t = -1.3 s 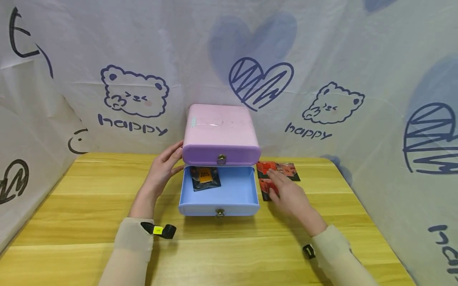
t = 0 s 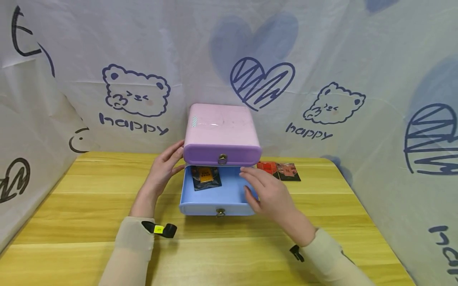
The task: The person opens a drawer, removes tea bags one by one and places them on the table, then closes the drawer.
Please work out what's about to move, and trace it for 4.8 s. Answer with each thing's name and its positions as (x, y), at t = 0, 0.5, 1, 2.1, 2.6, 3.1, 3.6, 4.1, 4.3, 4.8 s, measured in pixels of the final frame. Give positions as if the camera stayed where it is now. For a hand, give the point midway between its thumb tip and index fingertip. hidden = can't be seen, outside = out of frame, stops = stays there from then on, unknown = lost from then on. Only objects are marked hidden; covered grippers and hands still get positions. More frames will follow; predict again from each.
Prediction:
right hand: (241, 179) (225, 182) (219, 185) (210, 186) (203, 183) (202, 183) (202, 180) (203, 182) (205, 183) (208, 184)

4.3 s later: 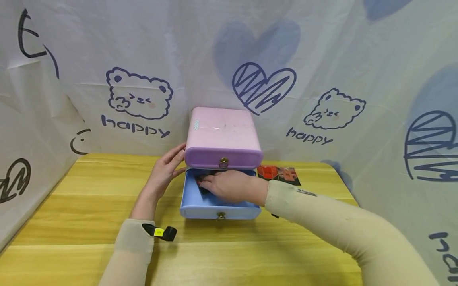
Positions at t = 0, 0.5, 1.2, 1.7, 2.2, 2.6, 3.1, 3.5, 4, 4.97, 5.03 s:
black tea bag with yellow label: (205, 184) (207, 187) (212, 190) (216, 194) (219, 191) (221, 190) (225, 188) (232, 185) (244, 184) (270, 179) (273, 179)
right hand: (205, 185) (209, 187) (219, 188) (225, 189) (226, 188) (227, 188) (230, 187) (239, 184) (249, 182) (278, 183) (279, 183)

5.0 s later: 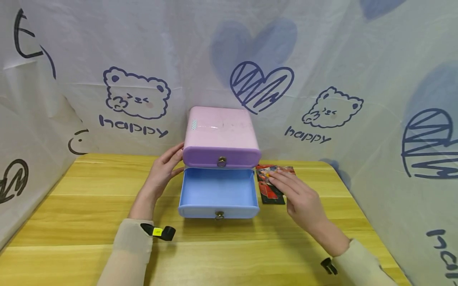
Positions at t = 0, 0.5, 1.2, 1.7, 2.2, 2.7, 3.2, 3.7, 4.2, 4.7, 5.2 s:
black tea bag with yellow label: (271, 178) (286, 180) (290, 188) (292, 192) stops
right hand: (277, 182) (288, 181) (291, 187) (294, 192) (295, 194) (291, 194) (290, 196) (288, 195) (287, 195) (288, 192) (282, 184)

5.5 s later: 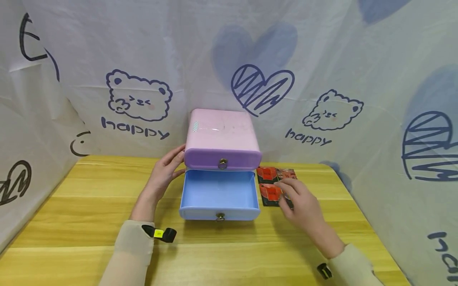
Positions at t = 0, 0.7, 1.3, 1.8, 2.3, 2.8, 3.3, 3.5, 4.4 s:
right hand: (275, 188) (254, 197) (236, 209) (221, 221) (215, 227) (215, 226) (217, 221) (217, 218) (219, 205)

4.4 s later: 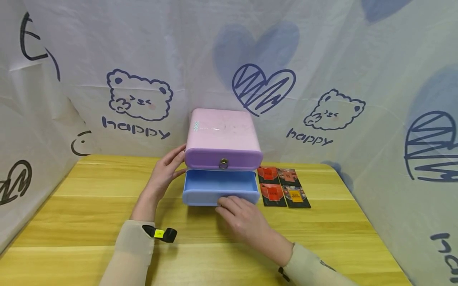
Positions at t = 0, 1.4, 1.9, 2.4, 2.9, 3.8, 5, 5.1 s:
light blue plastic drawer: (221, 188) (221, 180) stops
right hand: (220, 206) (220, 189) (220, 186) (219, 187) (218, 190) (213, 200) (218, 194) (218, 194)

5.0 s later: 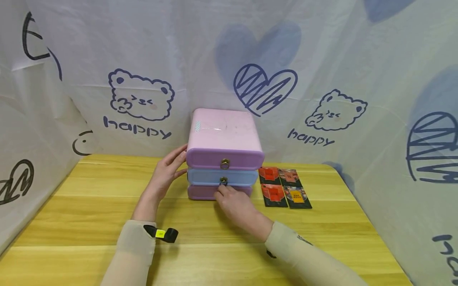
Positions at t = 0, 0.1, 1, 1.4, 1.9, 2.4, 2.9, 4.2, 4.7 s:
purple plastic drawer: (219, 192) (219, 192) (219, 196) (220, 198) (220, 201) (220, 205) (220, 210) (219, 217) (219, 217)
right hand: (219, 194) (219, 194) (219, 199) (219, 203) (218, 210) (218, 219) (217, 228) (217, 249) (218, 242)

